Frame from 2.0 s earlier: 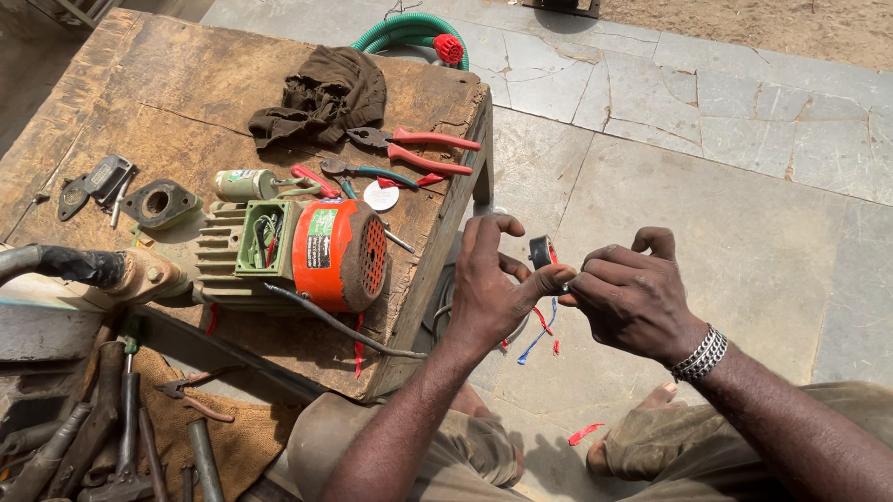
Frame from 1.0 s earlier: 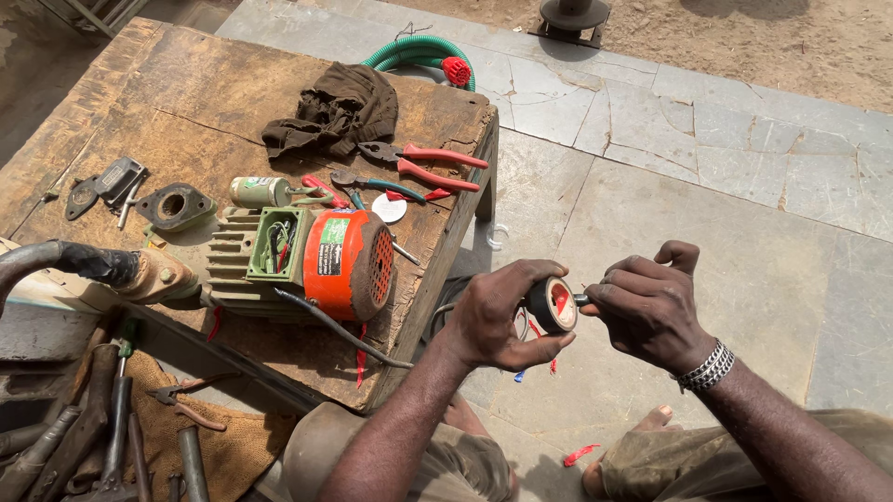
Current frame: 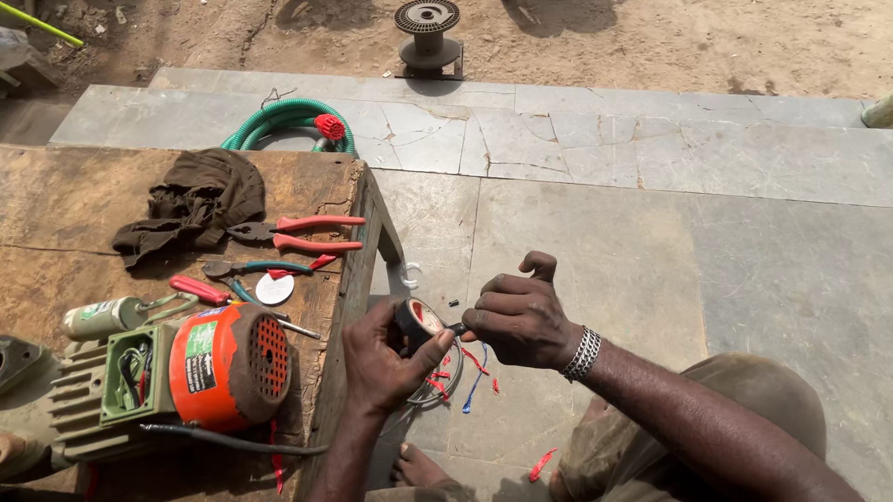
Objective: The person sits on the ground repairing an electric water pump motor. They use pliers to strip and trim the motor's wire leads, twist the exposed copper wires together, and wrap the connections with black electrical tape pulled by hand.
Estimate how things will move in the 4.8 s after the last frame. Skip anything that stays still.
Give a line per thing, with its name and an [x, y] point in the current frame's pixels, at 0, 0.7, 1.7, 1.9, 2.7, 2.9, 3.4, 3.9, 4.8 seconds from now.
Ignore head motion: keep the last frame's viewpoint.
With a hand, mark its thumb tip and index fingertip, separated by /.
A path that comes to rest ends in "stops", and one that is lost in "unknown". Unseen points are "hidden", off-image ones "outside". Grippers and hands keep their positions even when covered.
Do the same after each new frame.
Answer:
roll of black electrical tape: [420, 322] [466, 331] [478, 342] [476, 334] [474, 307] [475, 303] [459, 306] [479, 309] [503, 311]
black power cable with wire leads: [458, 329] [456, 322] [457, 319] [461, 309] [474, 337] [485, 328] [438, 287] [459, 290] [461, 314]
left hand: [448, 334]/[424, 325] [483, 392]/[441, 303] [464, 377]/[442, 310] [439, 327]/[447, 313] [482, 351]/[463, 331] [487, 340]/[481, 313] [425, 306]/[427, 296] [444, 303]/[444, 300] [458, 332]/[456, 324]
right hand: [458, 330]/[470, 322] [470, 317]/[483, 310] [474, 304]/[486, 303] [476, 306]/[479, 298] [472, 321]/[458, 296] [480, 316]/[453, 285] [464, 350]/[428, 282] [449, 312]/[448, 314] [477, 359]/[466, 311]

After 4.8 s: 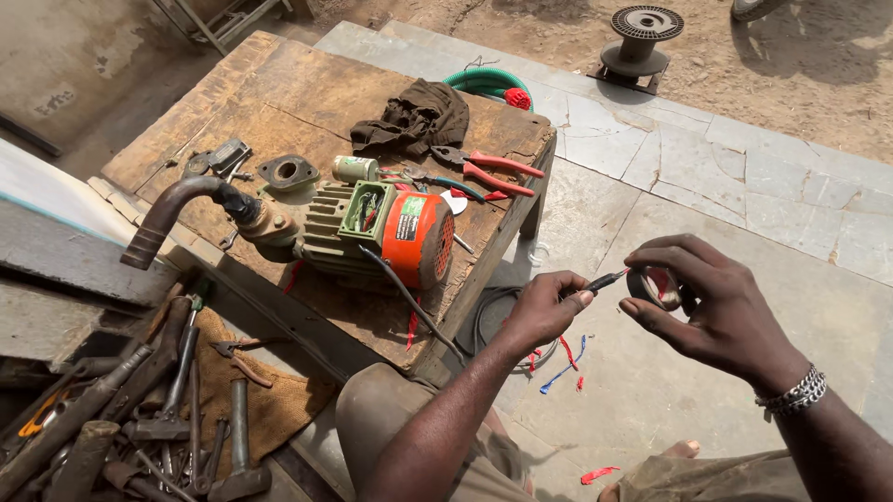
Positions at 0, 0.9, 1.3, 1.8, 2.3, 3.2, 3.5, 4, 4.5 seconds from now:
roll of black electrical tape: [653, 286] [431, 168] stops
black power cable with wire leads: [600, 283] [615, 312] [609, 310] [610, 306] [582, 270] [606, 276] [601, 279] [596, 282] [593, 283]
left hand: [592, 296]/[590, 291] [606, 332]/[603, 324] [598, 320]/[593, 314] [599, 321]/[596, 316] [579, 282]/[587, 278] [607, 294]/[606, 282] [603, 290]/[598, 289] [594, 292]/[594, 290] [595, 291]/[588, 302]
right hand: [628, 301]/[633, 260] [480, 340]/[479, 314] [684, 343]/[688, 319] [606, 362]/[604, 339] [649, 288]/[656, 284] [613, 259]/[609, 260] [605, 265]/[602, 262] [612, 263]/[609, 260] [618, 266]/[606, 262]

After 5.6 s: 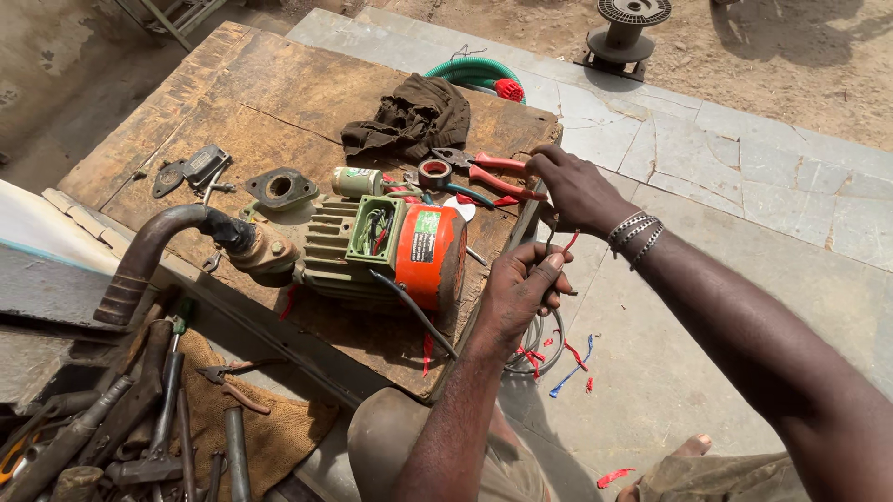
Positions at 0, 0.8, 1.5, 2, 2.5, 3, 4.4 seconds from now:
red-handled pliers: [488, 169] [652, 278] [620, 300] [620, 298] [673, 256] [662, 269] [620, 305]
black power cable with wire leads: [548, 257] [551, 251] [578, 269] [580, 268] [564, 270] [574, 267] [590, 281]
left hand: [561, 257]/[569, 263] [571, 252]/[573, 252] [591, 275]/[594, 269] [594, 273]/[596, 266] [584, 269]/[573, 240] [582, 267]/[582, 264] [594, 283]/[605, 285]
right hand: [520, 195]/[513, 156] [676, 341]/[634, 284] [639, 345]/[615, 307] [619, 319]/[607, 313] [664, 267]/[671, 260] [649, 295]/[640, 296] [612, 326]/[611, 323]

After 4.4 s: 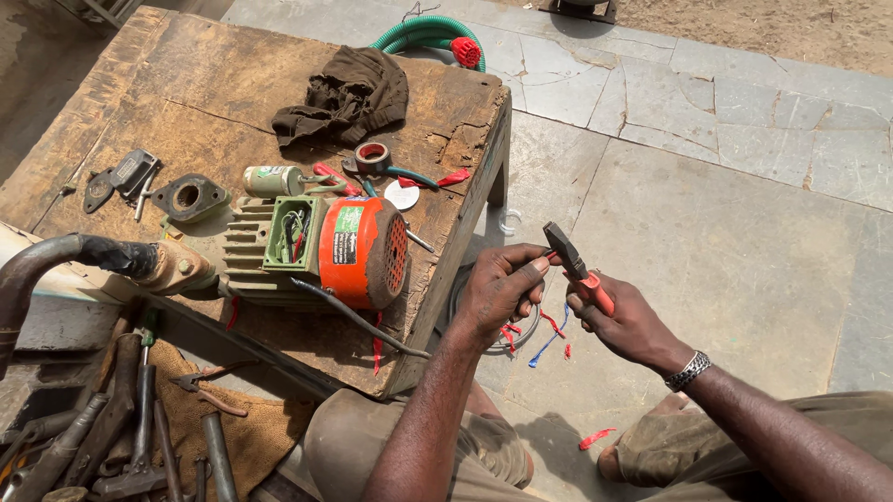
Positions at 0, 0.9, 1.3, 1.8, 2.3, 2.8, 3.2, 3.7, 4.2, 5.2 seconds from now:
red-handled pliers: [582, 276] [561, 281] [571, 283] [569, 279] [570, 287] [571, 286] [572, 285] [602, 288] [586, 274] [640, 220]
black power cable with wire leads: [539, 259] [514, 258] [525, 261] [526, 258] [516, 265] [516, 271] [519, 270] [552, 301] [538, 285] [543, 247]
left hand: [542, 262]/[555, 261] [529, 259]/[519, 257] [537, 264]/[537, 260] [538, 258]/[540, 258] [540, 262]/[534, 264] [537, 262]/[530, 260] [541, 260]/[535, 252] [560, 304]/[568, 297] [579, 303]/[555, 281] [548, 239]/[559, 261]
right hand: [569, 302]/[569, 298] [596, 344]/[546, 287] [596, 334]/[567, 298] [588, 328]/[569, 303] [586, 345]/[552, 295] [587, 344]/[555, 297] [592, 339]/[567, 317] [600, 286]/[602, 276] [622, 296]/[595, 270] [620, 262]/[611, 238]

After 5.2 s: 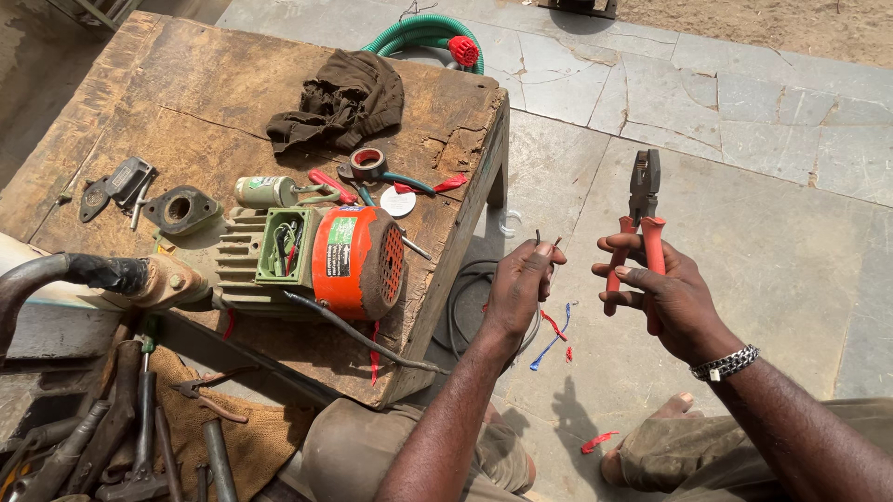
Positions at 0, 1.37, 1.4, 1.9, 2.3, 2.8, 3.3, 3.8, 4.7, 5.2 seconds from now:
red-handled pliers: [640, 226] [576, 274] [576, 274] [589, 279] [592, 264] [580, 282] [631, 224] [638, 232] [632, 245] [624, 250]
black power cable with wire leads: [541, 254] [540, 267] [540, 266] [538, 298] [544, 288] [532, 278] [519, 253] [493, 240] [505, 250] [507, 256]
left hand: [546, 246]/[557, 268] [539, 253]/[539, 255] [540, 253]/[540, 255] [553, 288]/[561, 288] [577, 327]/[564, 277] [557, 249]/[533, 275] [537, 248]/[539, 253] [514, 229]/[514, 232] [511, 250]/[518, 256] [516, 255]/[520, 256]
right hand: [620, 269]/[611, 244] [601, 325]/[584, 299] [604, 325]/[586, 300] [614, 283]/[600, 274] [625, 297]/[605, 275] [554, 328]/[551, 304] [659, 285]/[627, 228] [643, 314]/[604, 229] [656, 256]/[630, 247] [646, 260]/[621, 253]

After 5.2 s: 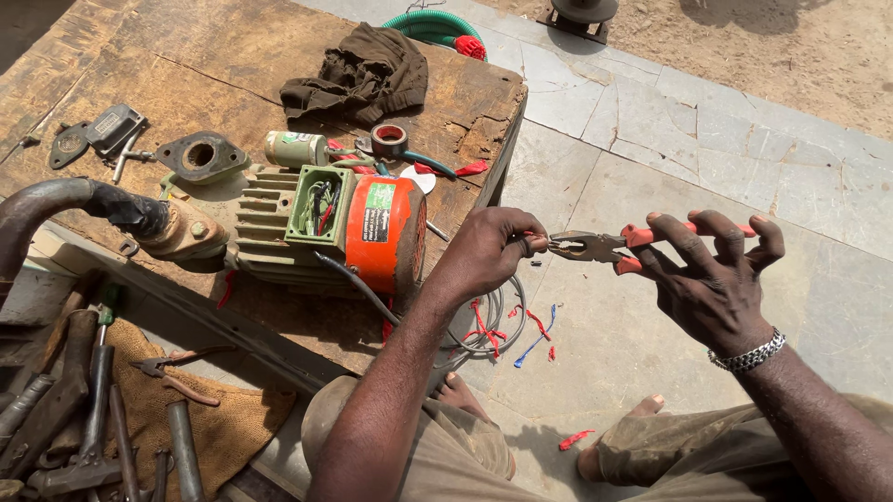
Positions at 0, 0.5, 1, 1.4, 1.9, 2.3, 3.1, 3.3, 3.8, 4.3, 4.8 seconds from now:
red-handled pliers: [628, 250] [618, 257] [609, 235] [478, 148] [471, 151] stops
black power cable with wire leads: [530, 241] [528, 241] [529, 236] [511, 234] [534, 231] [570, 259] [569, 250] [564, 245] [570, 242] [548, 226] [580, 264]
left hand: [541, 241]/[543, 243] [537, 240]/[537, 239] [535, 240]/[540, 237] [528, 238]/[526, 231] [540, 232]/[539, 232] [571, 255]/[576, 249] [575, 249]/[580, 243] [573, 244]/[572, 240] [577, 248]/[584, 233] [549, 229]/[555, 239] [576, 266]/[567, 268]
right hand: [657, 257]/[635, 249] [632, 288]/[628, 265] [596, 277]/[596, 248] [485, 172]/[464, 136] [563, 252]/[560, 204] [591, 267]/[591, 265] [594, 256]/[586, 260] [597, 256]/[602, 230] [602, 236]/[609, 263] [607, 252]/[609, 241] [595, 273]/[600, 265]

